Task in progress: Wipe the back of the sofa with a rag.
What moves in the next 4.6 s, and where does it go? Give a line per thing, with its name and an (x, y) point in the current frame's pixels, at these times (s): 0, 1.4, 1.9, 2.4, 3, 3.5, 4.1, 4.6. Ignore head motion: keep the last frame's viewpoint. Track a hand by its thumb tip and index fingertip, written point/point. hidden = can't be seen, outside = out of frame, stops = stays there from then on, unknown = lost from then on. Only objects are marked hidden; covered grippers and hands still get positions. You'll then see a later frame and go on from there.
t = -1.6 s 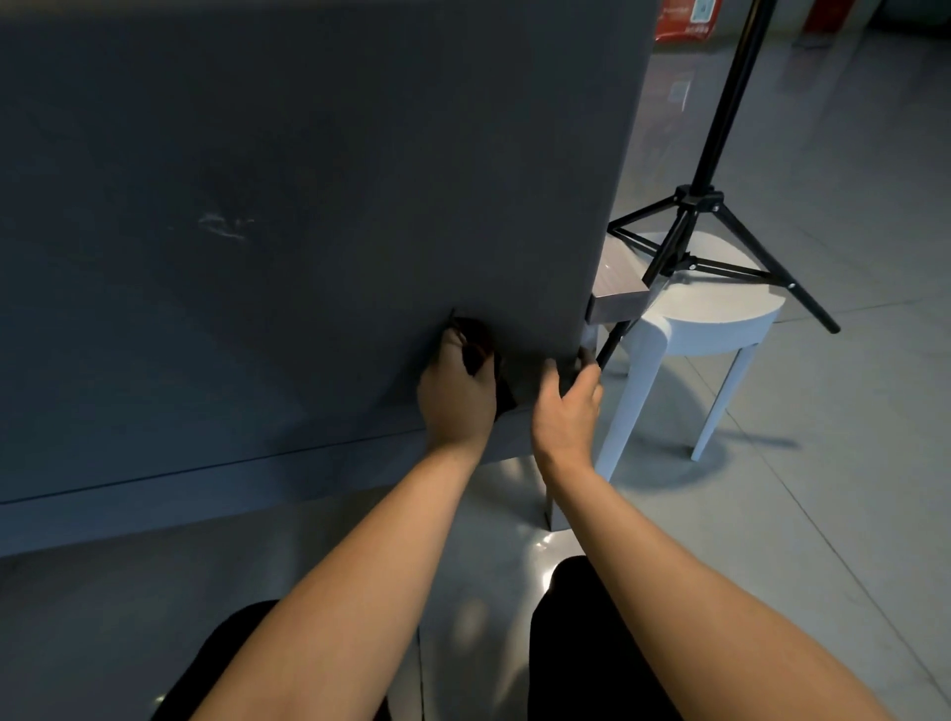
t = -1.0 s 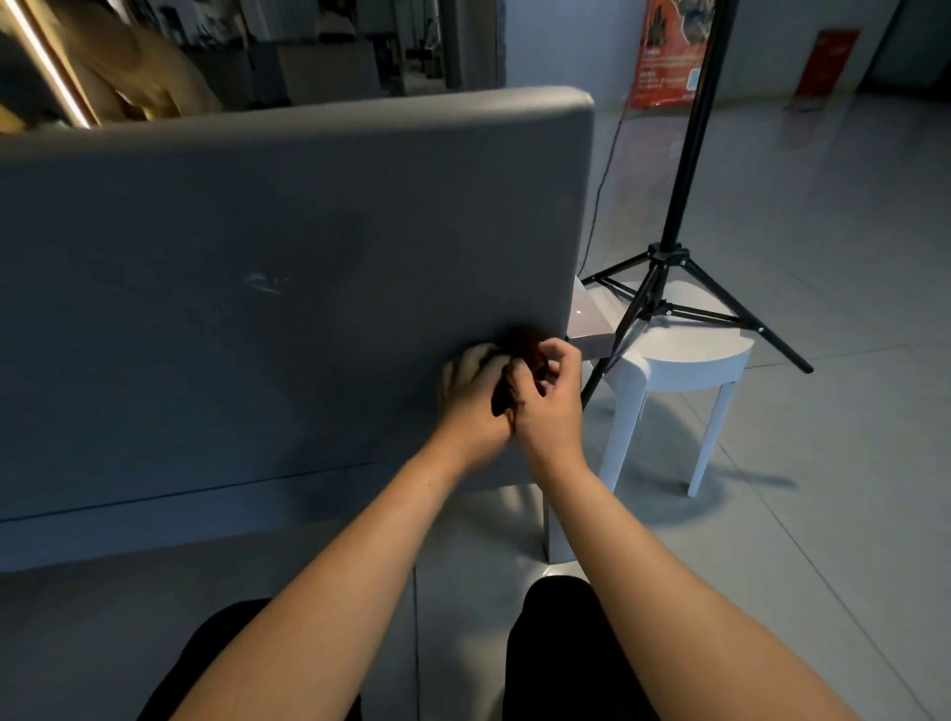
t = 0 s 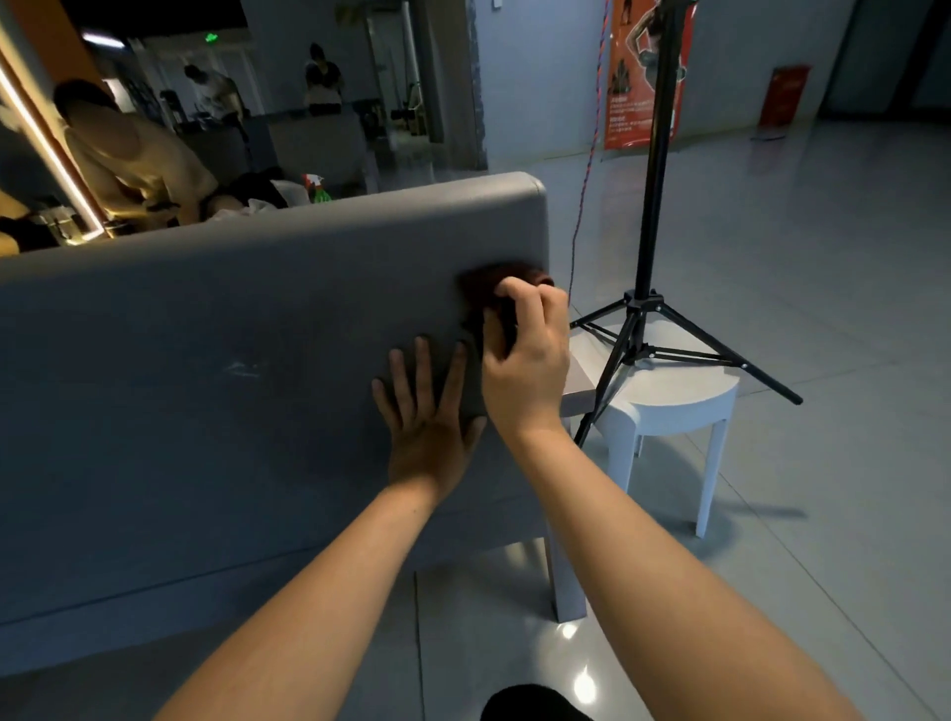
dark brown rag: (498, 294) (444, 395) (485, 437) (512, 456) (473, 494) (416, 473) (310, 421) (257, 380)
left hand: (481, 415)/(453, 345) (383, 440)/(389, 370) (395, 440)/(402, 377) (415, 499)/(423, 442) (419, 502)/(424, 444) (322, 499)/(351, 460) (230, 436)/(238, 412) (228, 441)/(232, 405)
right hand: (503, 319)/(502, 291) (450, 396)/(457, 383) (471, 457)/(504, 439) (499, 473)/(528, 456) (460, 494)/(474, 483) (405, 473)/(422, 461) (316, 422)/(319, 404) (247, 378)/(257, 359)

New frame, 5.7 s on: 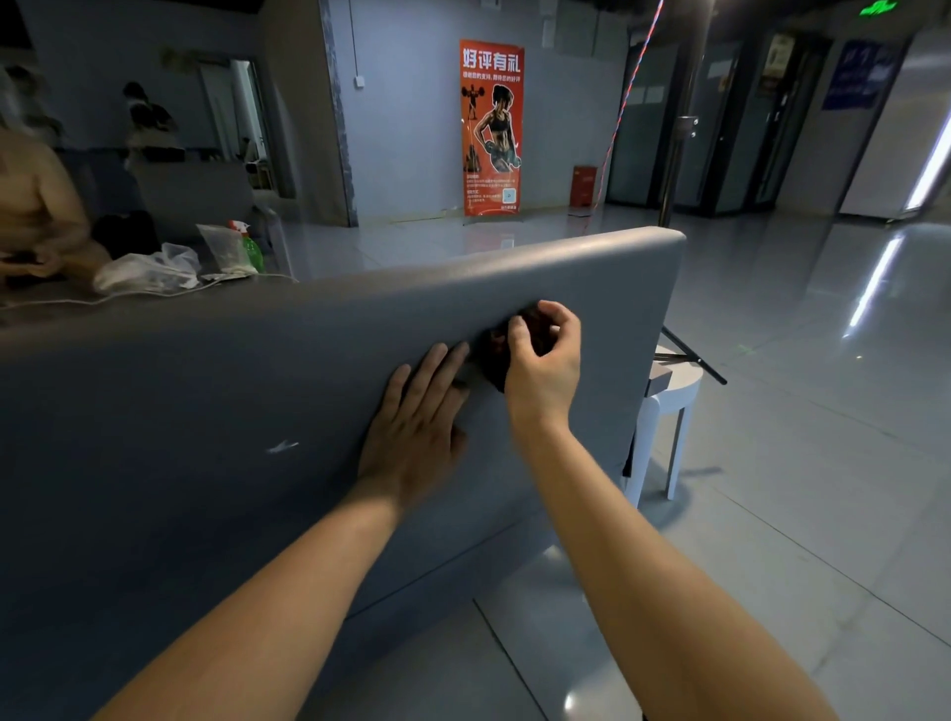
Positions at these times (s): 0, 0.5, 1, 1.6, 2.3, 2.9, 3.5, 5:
dark brown rag: (516, 342) (506, 383) (481, 409) (469, 422) (493, 426) (522, 401) (518, 384) (493, 403)
left hand: (446, 422)/(451, 386) (446, 421)/(453, 383) (445, 420)/(457, 393) (449, 417)/(457, 387) (451, 427)/(466, 364) (479, 405)/(494, 347) (476, 414)/(489, 353) (451, 443)/(457, 376)
right hand: (519, 321)/(533, 308) (504, 385)/(499, 369) (481, 426)/(469, 416) (470, 402)/(464, 412) (511, 390)/(491, 395) (565, 346)/(549, 344) (549, 336)/(532, 336) (507, 406)/(507, 376)

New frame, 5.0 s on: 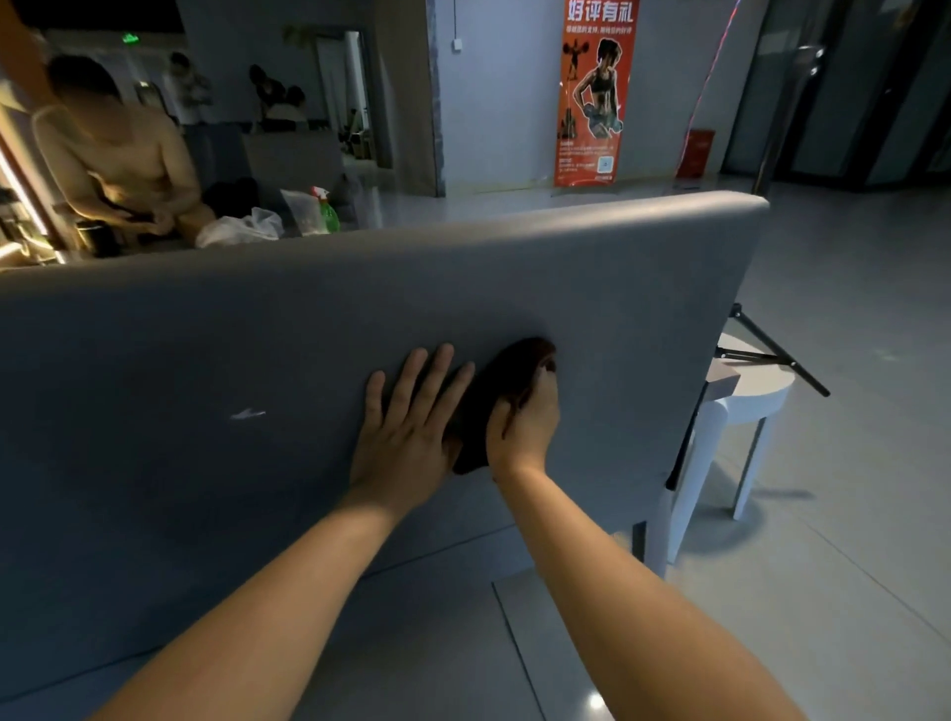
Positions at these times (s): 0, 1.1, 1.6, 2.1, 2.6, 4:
dark brown rag: (499, 391) (539, 371) (513, 384) (489, 486) (473, 485) (496, 487)
left hand: (450, 428)/(455, 358) (458, 378)/(479, 307) (460, 440)/(458, 368) (412, 509)/(426, 449) (436, 519)/(437, 458) (467, 545)/(467, 481)
right hand: (510, 397)/(522, 362) (550, 348)/(571, 315) (520, 390)/(535, 346) (510, 480)/(514, 452) (477, 513)/(475, 481) (497, 508)/(491, 486)

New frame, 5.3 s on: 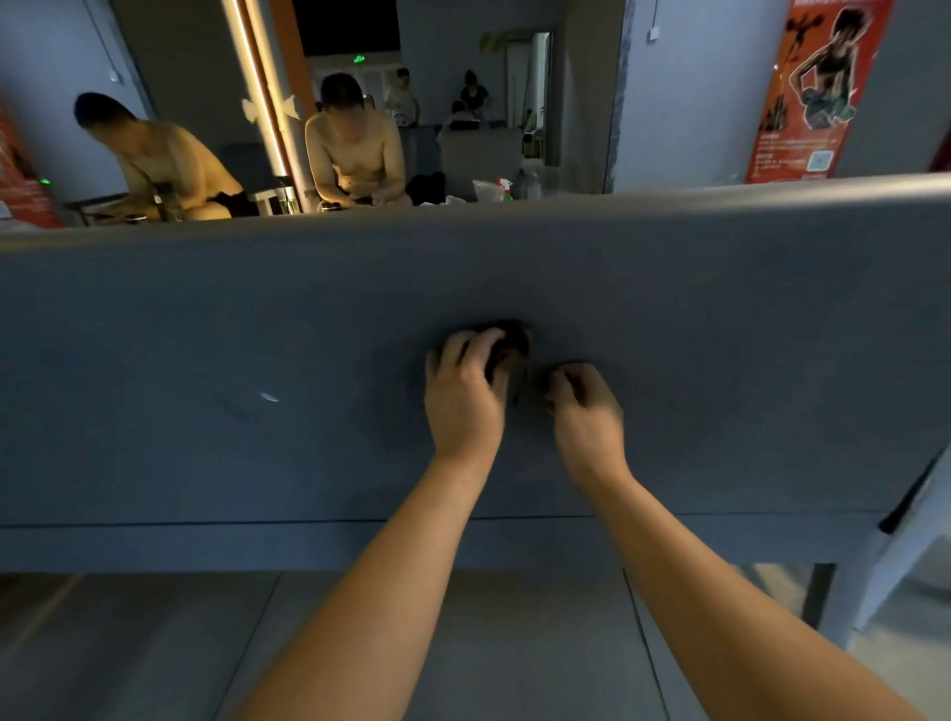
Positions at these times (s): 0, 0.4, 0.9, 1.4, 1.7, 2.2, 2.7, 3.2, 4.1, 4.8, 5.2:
dark brown rag: (501, 348) (468, 372) (541, 361) (458, 360) (531, 361) (508, 362) (452, 357) (497, 362) (534, 379) (557, 405) (536, 464)
left hand: (500, 364)/(496, 336) (467, 368)/(458, 361) (542, 345)/(538, 349) (443, 349)/(441, 333) (521, 347)/(521, 349) (502, 350)/(510, 359) (441, 334)/(439, 333) (488, 342)/(494, 347) (500, 400)/(524, 364) (530, 411)/(545, 393) (519, 511)/(536, 472)
right hand: (562, 373)/(552, 377) (561, 360)/(557, 359) (570, 362)/(559, 353) (557, 357)/(561, 354) (559, 360)/(561, 348) (562, 370)/(560, 350) (555, 377)/(555, 351) (570, 373)/(555, 354) (570, 384)/(560, 372) (582, 426)/(563, 425) (568, 470)/(557, 466)

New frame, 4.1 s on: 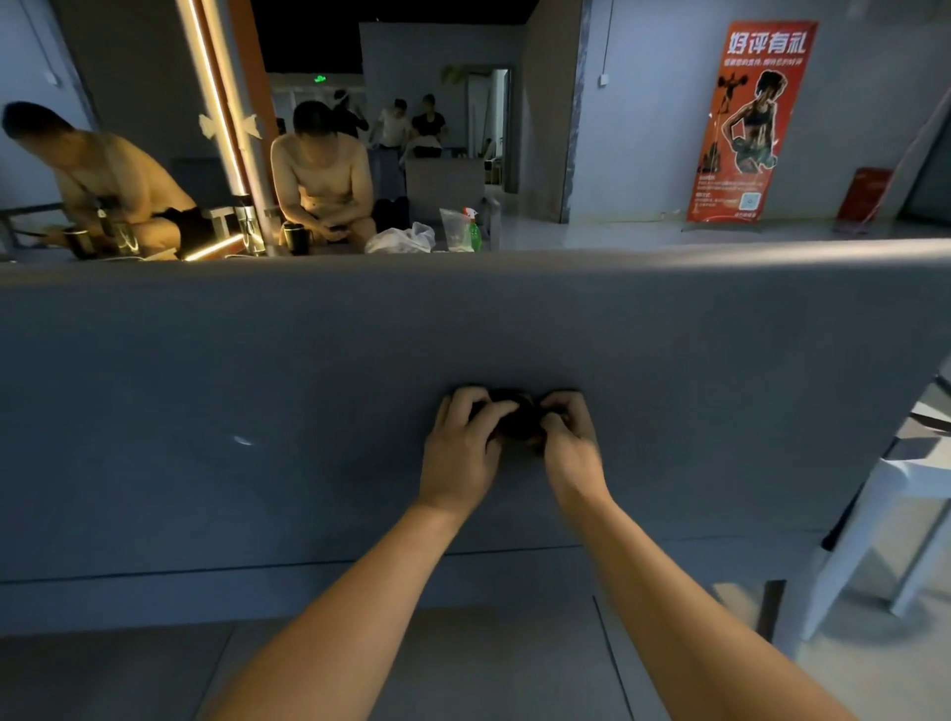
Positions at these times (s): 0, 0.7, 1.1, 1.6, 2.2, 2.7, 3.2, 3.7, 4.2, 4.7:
dark brown rag: (514, 416) (535, 440) (514, 497) (427, 457) (391, 498) (379, 530) (363, 549) (389, 507) (362, 477) (361, 450)
left hand: (482, 437)/(505, 402) (509, 447)/(523, 429) (497, 544)/(514, 505) (405, 475)/(419, 448) (371, 505)/(387, 483) (367, 557)/(392, 541) (354, 570)/(370, 530) (353, 533)/(374, 489) (349, 531)/(363, 477) (354, 541)/(368, 505)
right hand: (549, 422)/(540, 410) (559, 461)/(542, 460) (545, 503)/(534, 499) (477, 494)/(465, 492) (452, 500)/(448, 506) (415, 544)/(420, 537) (363, 540)/(377, 541) (399, 491)/(417, 481) (383, 474)/(379, 443) (359, 444)/(388, 417)

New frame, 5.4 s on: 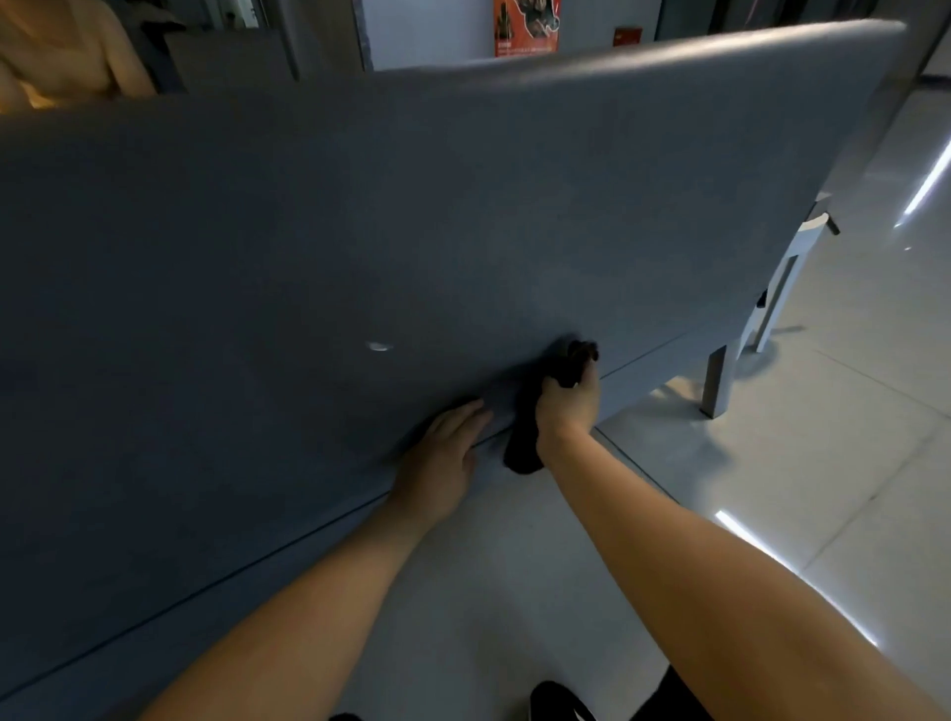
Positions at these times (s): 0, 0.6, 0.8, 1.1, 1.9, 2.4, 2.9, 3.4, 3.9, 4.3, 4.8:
dark brown rag: (548, 395) (546, 438) (522, 435) (499, 467) (515, 444) (455, 407) (444, 239) (443, 335) (420, 288) (435, 210) (374, 310)
left hand: (462, 450)/(483, 410) (462, 449)/(482, 418) (462, 462)/(487, 424) (465, 463)/(485, 422) (457, 470)/(482, 421) (439, 464)/(437, 397) (381, 277)/(410, 226) (365, 333)/(382, 303) (304, 236)/(302, 155) (304, 221)/(287, 147) (257, 249)/(235, 118)
right hand: (551, 388)/(572, 356) (555, 421)/(568, 392) (507, 445)/(516, 415) (509, 462)/(511, 432) (518, 425)/(530, 397) (447, 410)/(449, 386) (461, 279)/(456, 247) (446, 330)/(473, 302) (436, 287)/(449, 255) (453, 185)/(461, 182) (368, 293)/(377, 250)

